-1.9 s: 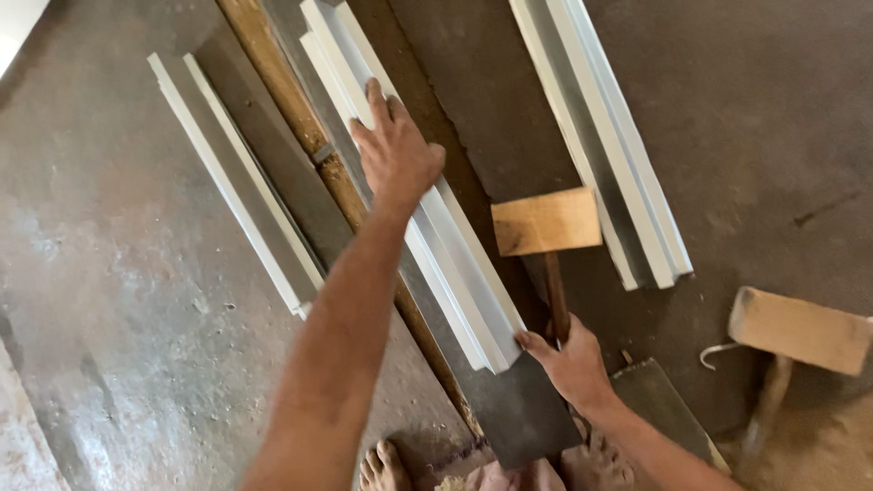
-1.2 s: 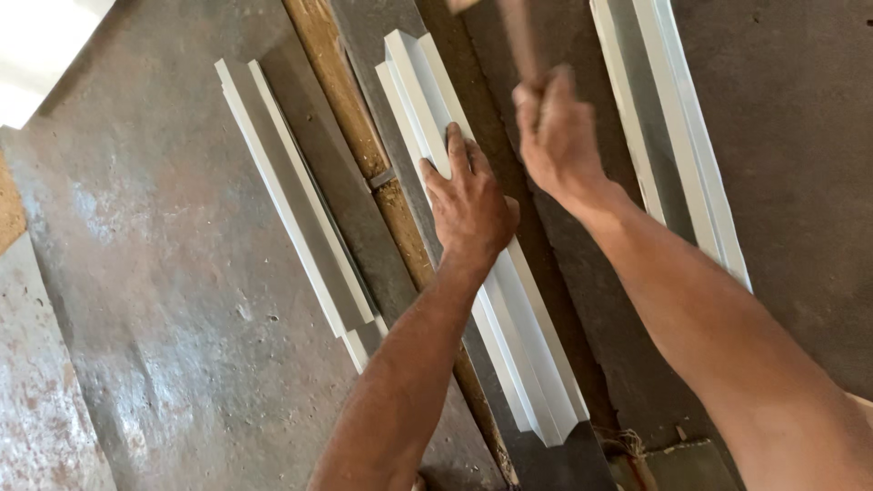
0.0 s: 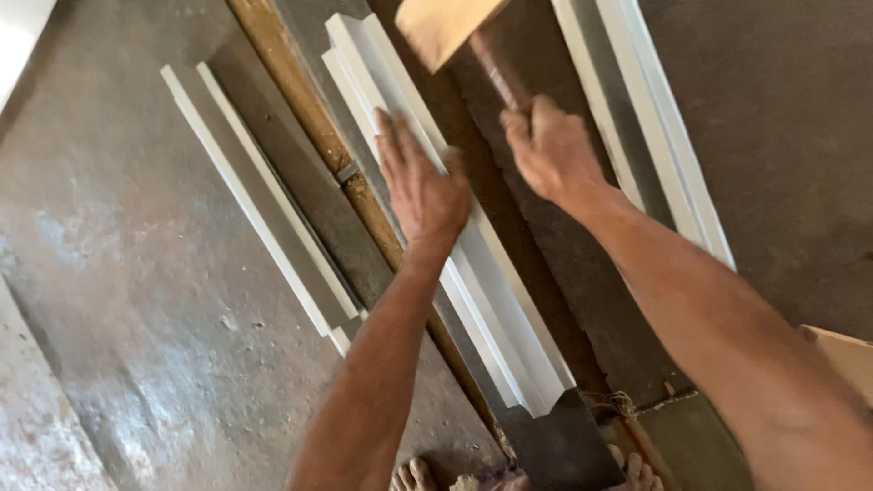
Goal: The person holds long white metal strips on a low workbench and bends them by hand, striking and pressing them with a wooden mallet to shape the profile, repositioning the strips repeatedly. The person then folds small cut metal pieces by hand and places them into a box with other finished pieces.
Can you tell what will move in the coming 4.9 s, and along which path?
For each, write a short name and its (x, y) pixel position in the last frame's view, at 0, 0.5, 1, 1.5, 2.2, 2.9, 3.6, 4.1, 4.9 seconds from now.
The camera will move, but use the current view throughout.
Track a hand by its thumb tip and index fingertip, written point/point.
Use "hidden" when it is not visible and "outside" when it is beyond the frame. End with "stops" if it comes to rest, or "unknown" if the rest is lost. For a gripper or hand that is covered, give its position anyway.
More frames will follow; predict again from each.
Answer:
wooden mallet: (464, 34) (485, 118) (572, 156) (636, 199) (665, 311) outside (732, 334) (689, 329) (637, 294)
long white metal strip: (447, 218) (446, 222) (444, 227) (445, 230) (442, 223) (437, 236) (445, 225) (447, 229) (462, 243)
left hand: (451, 148)/(390, 110) (413, 152)/(390, 124) (409, 156)/(386, 114) (405, 151)/(384, 113) (390, 143)/(373, 105) (451, 252)/(486, 232) (478, 207)/(437, 136) (470, 208)/(447, 147) (488, 241)/(467, 186)
right hand: (506, 118)/(522, 128) (536, 186)/(554, 191) (577, 245)/(591, 250) (625, 305)/(630, 303) (663, 396)/(679, 401) outside/(854, 468) (730, 438)/(740, 446) (713, 443)/(724, 443) (623, 403)/(641, 397)

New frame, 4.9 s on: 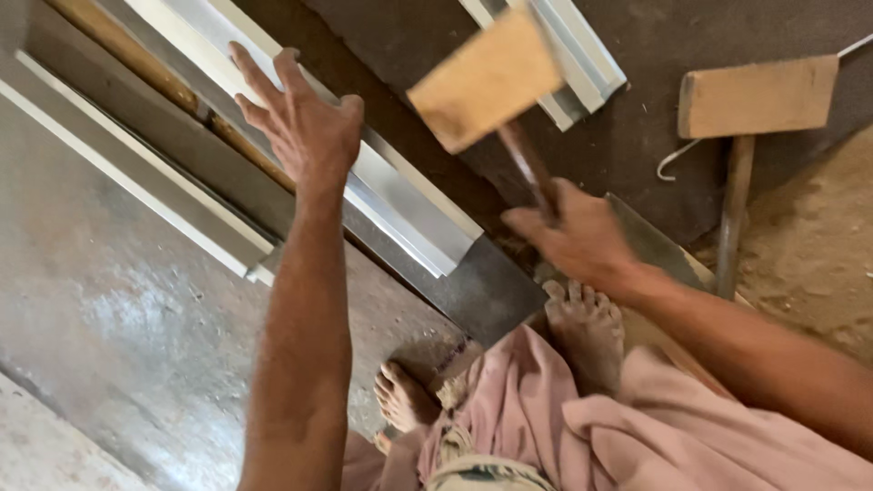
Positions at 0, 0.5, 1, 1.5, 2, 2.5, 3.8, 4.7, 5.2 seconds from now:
wooden mallet: (498, 102) (472, 119) outside outside outside outside (479, 49) (571, 175) (593, 190)
long white metal strip: (316, 123) (315, 125) (338, 133) (335, 135) (333, 138) (325, 129) (360, 159) (298, 180) (255, 194)
left hand: (342, 110)/(290, 55) (309, 62)/(231, 18) (307, 69)/(225, 16) (303, 75)/(224, 15) (305, 77)/(228, 19) (240, 53)/(197, 28) (240, 57)/(194, 33) unknown
right hand: (518, 217)/(545, 211) (479, 229)/(504, 193) (452, 61)/(465, 79) outside outside (363, 19)/(385, 21) (529, 162)/(544, 160) (612, 235)/(618, 222) (548, 272)/(569, 198)

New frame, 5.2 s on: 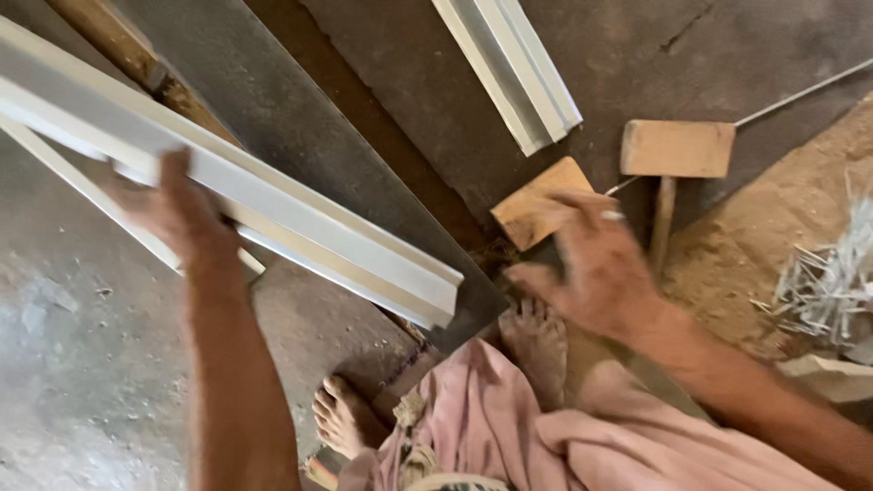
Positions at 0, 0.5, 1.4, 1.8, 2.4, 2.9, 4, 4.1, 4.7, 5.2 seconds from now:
wooden mallet: (546, 207) (546, 207) (546, 207) (546, 207) (546, 207) (546, 207) (493, 164) (480, 121) (461, 149) (463, 161)
long white metal strip: (211, 177) outside (498, 58) stops
long white metal strip: (96, 191) (96, 191) (109, 164) (99, 141) (161, 106) (285, 116) (317, 131) (311, 125) (317, 146) (322, 139)
left hand: (187, 149)/(98, 136) outside (165, 210)/(54, 212) (163, 208)/(81, 210) (166, 140)/(78, 127) (351, 162)/(272, 113) (302, 83)/(255, 18) (304, 80)/(249, 8) (362, 146)/(307, 76) (293, 64)/outside
right hand: (518, 278)/(542, 211) (510, 91)/(544, 13) (619, 185)/(638, 176) (618, 182)/(635, 166) (597, 197)/(609, 191) (567, 250)/(594, 227) (513, 222)/(527, 206) (514, 201)/(526, 197) (452, 244)/(483, 223) (460, 232)/(482, 221)

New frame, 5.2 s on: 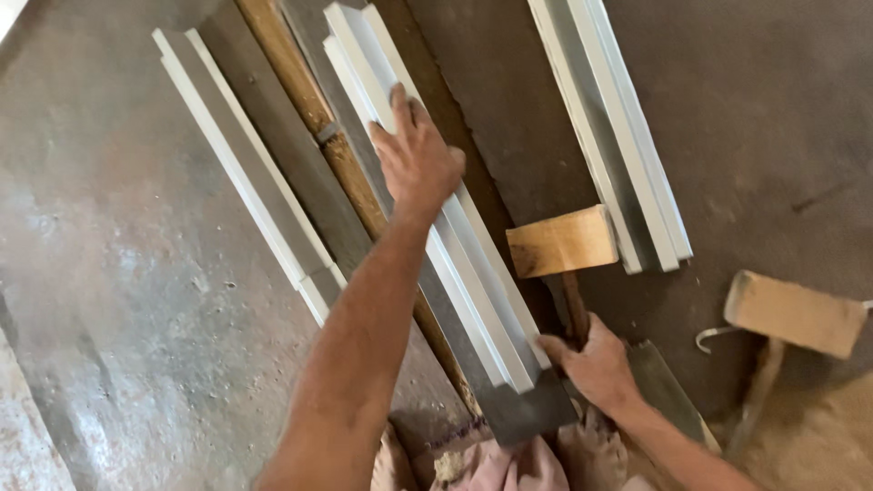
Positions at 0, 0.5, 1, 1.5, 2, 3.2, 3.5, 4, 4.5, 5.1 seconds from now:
wooden mallet: (565, 259) outside outside (466, 25) (491, 114) (592, 263) (615, 299) (746, 309) (586, 402) (579, 426)
long white metal strip: (436, 202) (438, 211) (439, 211) (436, 208) (434, 203) (414, 204) (410, 199) (460, 179) (422, 207) (430, 218)
left hand: (443, 154)/(403, 96) (443, 166)/(406, 105) (447, 168)/(406, 104) (420, 123)/(377, 94) (400, 127)/(372, 96) (382, 124)/(355, 88) (380, 121)/(341, 91) (449, 191)/(463, 145) (443, 194)/(416, 138) (439, 183)/(423, 113)
right hand: (548, 330)/(570, 322) (490, 30)/(499, 36) (456, 40)/(473, 57) (492, 108)/(507, 113) (527, 191)/(542, 193) (604, 350)/(621, 351) (623, 390)/(639, 384) (707, 383)/(709, 393) (669, 439)/(673, 418) (638, 453)/(654, 430)

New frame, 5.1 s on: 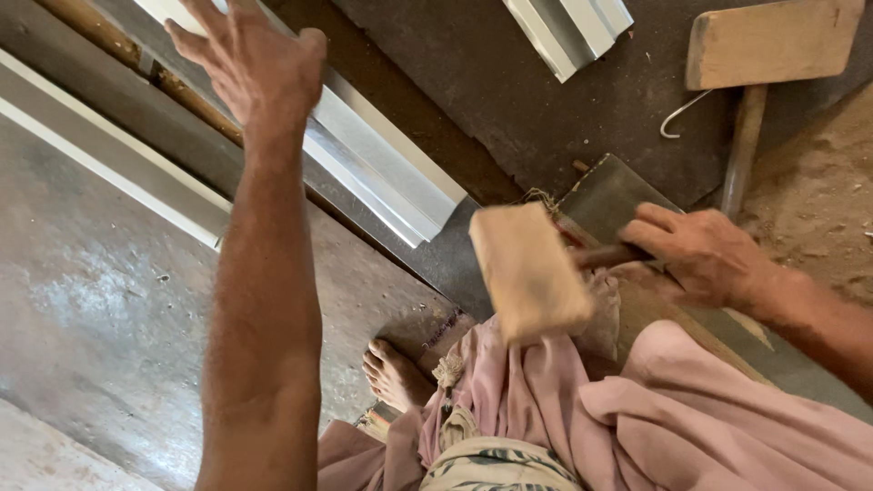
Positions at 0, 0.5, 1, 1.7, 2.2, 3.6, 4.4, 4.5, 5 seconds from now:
wooden mallet: (548, 267) (603, 100) (519, 128) (509, 99) outside outside outside outside (447, 68)
long white metal strip: (314, 109) (307, 108) (290, 91) (298, 86) (321, 93) (298, 86) (317, 99) (312, 101) (322, 114)
left hand: (300, 58)/outside (292, 56)/outside (297, 46)/outside (288, 6)/outside (288, 18)/outside outside (201, 4)/outside stops
right hand: (619, 269)/(631, 239) (618, 194)/(617, 188) (561, 196)/(577, 183) (502, 211)/(531, 179) outside outside (442, 54)/(463, 46) (453, 52)/(473, 52) (512, 138)/(537, 124)

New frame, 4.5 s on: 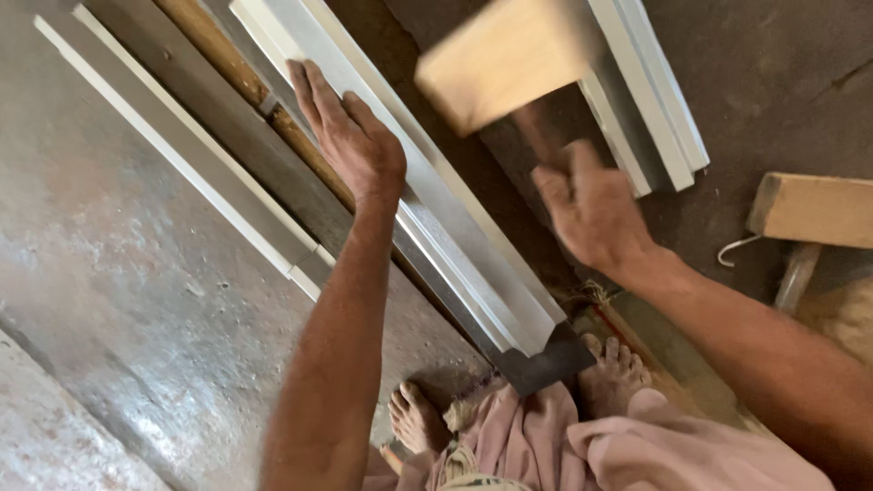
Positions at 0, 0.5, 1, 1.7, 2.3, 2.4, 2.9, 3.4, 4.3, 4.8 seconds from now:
wooden mallet: (511, 75) (530, 177) (641, 188) (644, 279) (644, 279) (644, 279) (644, 279) (644, 279) (651, 276) (530, 329)
long white metal strip: (406, 175) (407, 181) (408, 178) (362, 199) (663, 17) (615, 6) (617, 103) stops
long white metal strip: (177, 139) (177, 139) (177, 139) (177, 139) (177, 139) (177, 139) (216, 163) (221, 171) (415, 157) (419, 156)
left hand: (343, 93)/(304, 59) (339, 90)/(299, 57) (333, 83)/(292, 48) (368, 188)/(301, 171) (432, 94)/(267, 36) (340, 113)/(206, 78) (307, 205)/(218, 205) (266, 213)/(210, 208) (458, 197)/(404, 147) (420, 123)/(384, 69)
right hand: (544, 177)/(557, 175) (577, 250)/(599, 240) (614, 286)/(633, 280) (647, 331)/(681, 291) (644, 147)/(731, 56) (642, 128)/(697, 43) (694, 205)/(734, 175) (764, 233)/(762, 236) (692, 328)/(712, 311) (603, 339)/(628, 315)

